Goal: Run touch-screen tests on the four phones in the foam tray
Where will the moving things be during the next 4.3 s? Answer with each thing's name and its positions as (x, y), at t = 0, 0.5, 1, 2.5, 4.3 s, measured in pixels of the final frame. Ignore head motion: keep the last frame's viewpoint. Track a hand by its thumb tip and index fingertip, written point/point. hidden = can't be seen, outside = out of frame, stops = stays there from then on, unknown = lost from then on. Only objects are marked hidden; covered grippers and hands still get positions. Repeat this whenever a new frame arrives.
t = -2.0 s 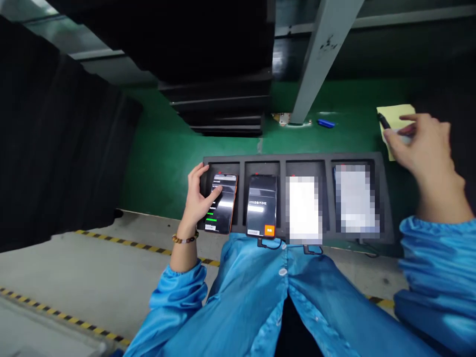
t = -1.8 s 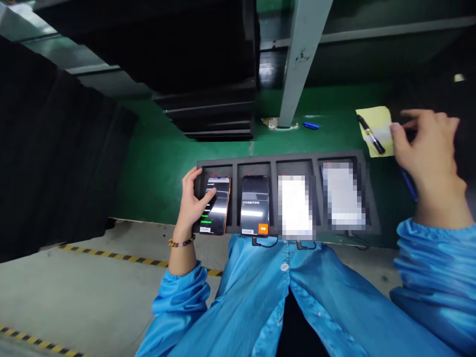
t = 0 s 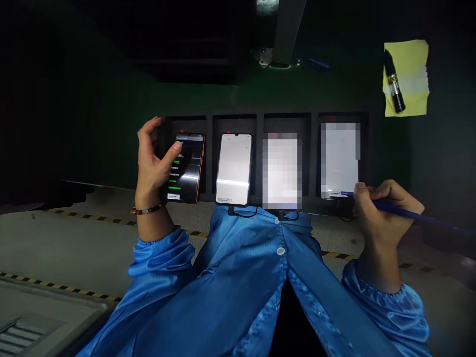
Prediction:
blue stylus pen: (403, 212) (410, 210) (333, 227) (271, 233) hidden
right hand: (355, 186)/(373, 208) (362, 186)/(381, 208) (293, 204)/(310, 220) (239, 212)/(251, 218) unknown

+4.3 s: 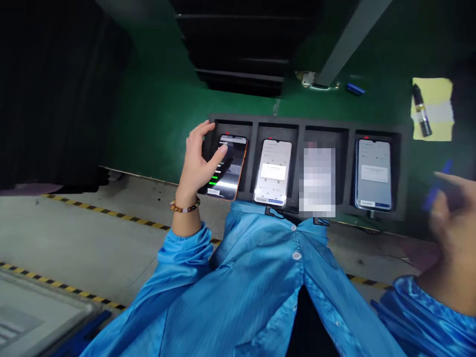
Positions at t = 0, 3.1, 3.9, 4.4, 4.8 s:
short black cable: (373, 218) hidden hidden (293, 249) (220, 209)
left hand: (228, 152)/(217, 127) (220, 168)/(212, 133) (221, 145)/(212, 129) (224, 136)/(226, 127) (225, 129)/(233, 139)

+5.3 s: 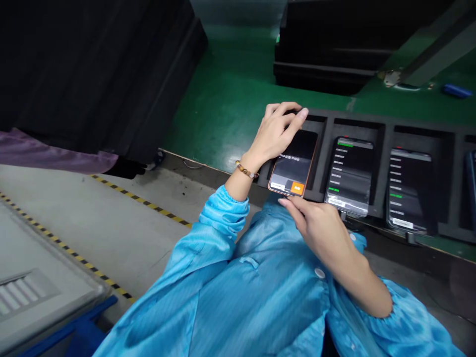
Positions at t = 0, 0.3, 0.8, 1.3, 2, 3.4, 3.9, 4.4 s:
short black cable: (283, 200) (282, 201) (282, 202) (291, 201) (314, 206) stops
short black cable: (415, 242) (415, 242) (415, 242) (415, 242) (396, 229) hidden hidden hidden
left hand: (307, 115)/(301, 133) (306, 113)/(301, 134) (305, 113)/(300, 134) (306, 112)/(300, 131) (366, 215)/(359, 224) (313, 170)/(315, 153) (374, 192)/(405, 183) (321, 170)/(336, 166)
right hand: (280, 206)/(286, 213) (278, 209)/(285, 213) (279, 210)/(286, 216) (293, 216)/(298, 213) (406, 233)/(391, 232) outside outside outside

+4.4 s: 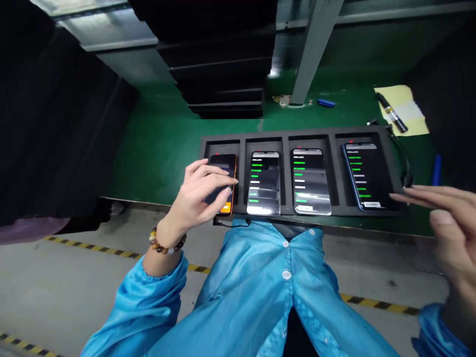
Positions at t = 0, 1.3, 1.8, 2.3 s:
blue stylus pen: (437, 171) hidden hidden (272, 221)
left hand: (227, 191)/(236, 185) (209, 176)/(213, 161) (195, 157)/(200, 151) (204, 165)/(215, 160)

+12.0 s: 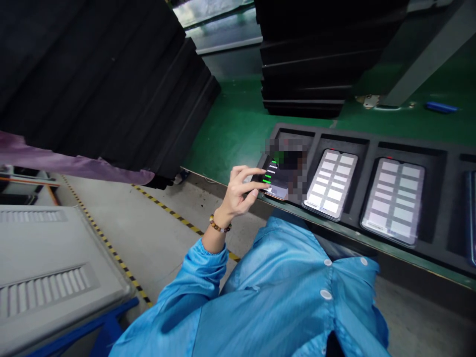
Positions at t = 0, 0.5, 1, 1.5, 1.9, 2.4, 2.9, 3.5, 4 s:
black foam tray: (360, 186) (359, 187) (395, 186) (368, 197) (358, 195) stops
orange-edged smartphone: (283, 174) (283, 174) (284, 151) (285, 171) stops
dark smartphone: (331, 183) (331, 183) (351, 164) (335, 183) (331, 183) stops
dark smartphone: (394, 199) (394, 199) (451, 187) (404, 199) (392, 195) stops
blue-edged smartphone: (472, 218) (472, 218) outside outside outside stops
left hand: (257, 190)/(267, 187) (256, 167)/(255, 175) (247, 143)/(249, 150) (266, 161)/(270, 154) (274, 157)/(284, 147) (270, 176)/(278, 163) (259, 210)/(266, 202) (275, 212)/(289, 208) (269, 214)/(283, 206)

